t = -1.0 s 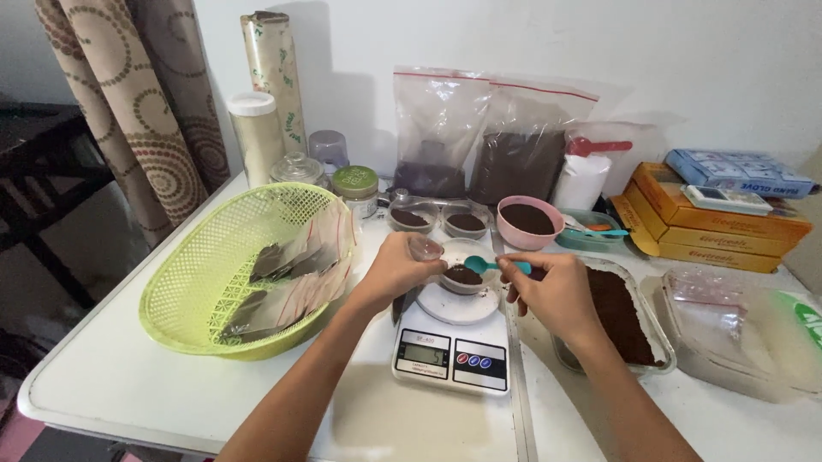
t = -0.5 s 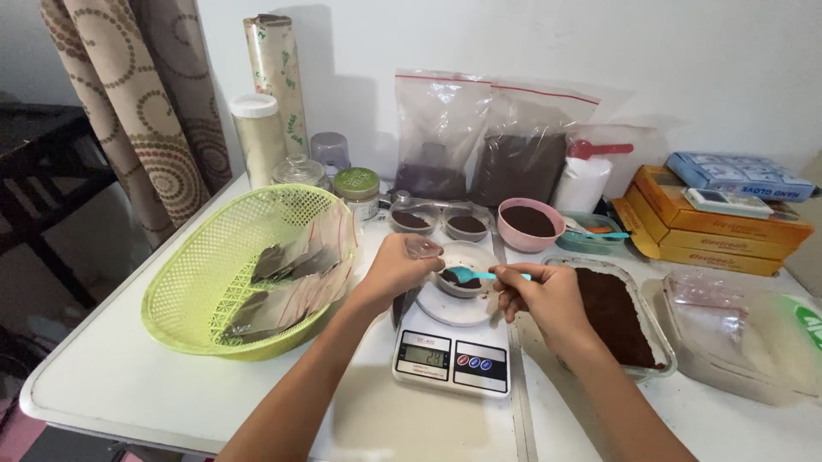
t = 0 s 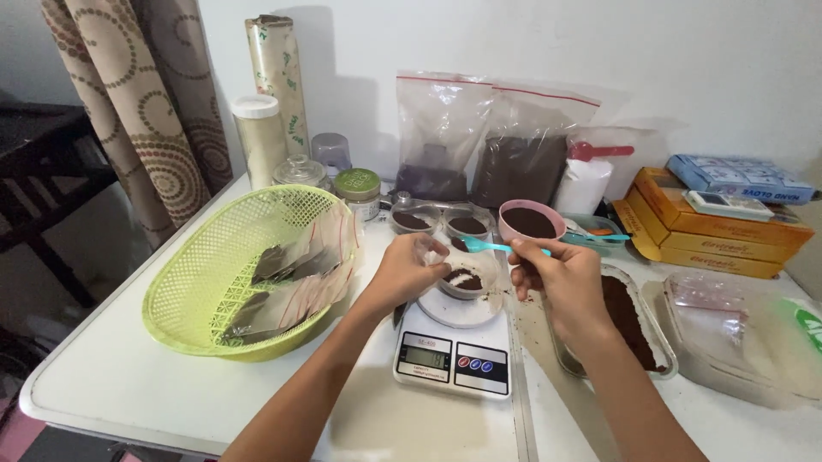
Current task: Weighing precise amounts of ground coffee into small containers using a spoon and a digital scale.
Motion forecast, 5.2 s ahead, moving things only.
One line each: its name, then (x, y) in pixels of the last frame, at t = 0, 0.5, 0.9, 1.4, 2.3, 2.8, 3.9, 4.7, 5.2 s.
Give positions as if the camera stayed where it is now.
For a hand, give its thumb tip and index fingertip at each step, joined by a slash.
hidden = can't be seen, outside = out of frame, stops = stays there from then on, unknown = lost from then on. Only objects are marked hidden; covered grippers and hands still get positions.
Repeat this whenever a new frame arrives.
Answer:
teal plastic spoon: (493, 246) (461, 243) (506, 246) (485, 267) (474, 265) (486, 242) (492, 271) (481, 269) (490, 240)
small clear plastic cup: (464, 273) (464, 273) (464, 273) (464, 273) (464, 255) (465, 244) (462, 258) (452, 263) (452, 263)
left hand: (452, 271)/(446, 255) (449, 265)/(437, 243) (449, 269)/(435, 247) (445, 264)/(428, 253) (440, 250)/(434, 238) (447, 238)/(439, 226) (441, 248)/(432, 238) (424, 250)/(418, 252) (436, 253)/(430, 237)
right hand: (514, 244)/(509, 246) (480, 244)/(473, 241) (526, 242)/(519, 240) (491, 273)/(489, 264) (482, 275)/(476, 266) (492, 257)/(485, 247) (492, 263)/(490, 264) (500, 267)/(495, 264) (509, 238)/(507, 242)

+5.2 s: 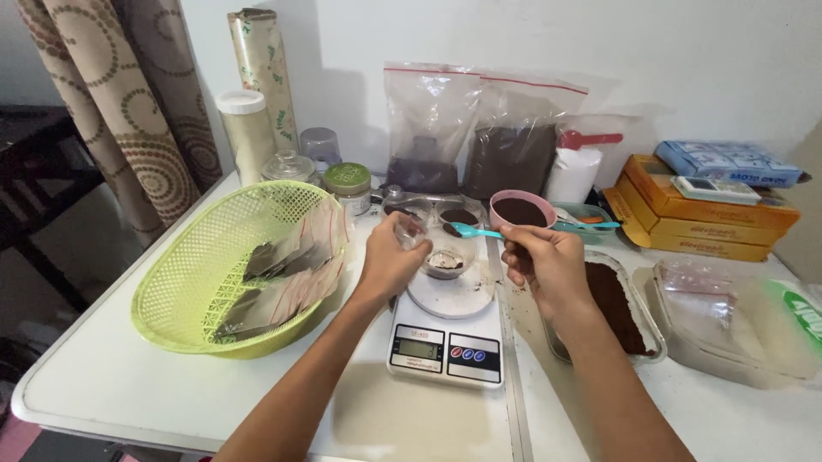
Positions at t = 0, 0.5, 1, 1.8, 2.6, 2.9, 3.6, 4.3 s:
teal plastic spoon: (482, 232) (431, 227) (411, 202) (420, 194) (458, 261) (457, 252) (462, 257) (469, 239)
small clear zip bag of coffee: (405, 257) (407, 250) (397, 243) (398, 241) (402, 261) (399, 259) (403, 258) (405, 253)
small clear plastic cup: (446, 255) (446, 255) (446, 255) (446, 255) (446, 255) (446, 257) (451, 245) (451, 235)
left hand: (429, 246)/(422, 230) (444, 240)/(427, 226) (439, 224)/(418, 212) (430, 227)/(416, 214) (423, 249)/(414, 237) (420, 246)/(409, 232) (430, 240)/(425, 230) (431, 234)/(428, 228)
right hand: (501, 230)/(499, 234) (428, 208)/(430, 230) (399, 195)/(415, 212) (427, 161)/(436, 189) (466, 259)/(463, 255) (470, 261)/(463, 250) (476, 268)/(467, 258) (478, 248)/(475, 236)

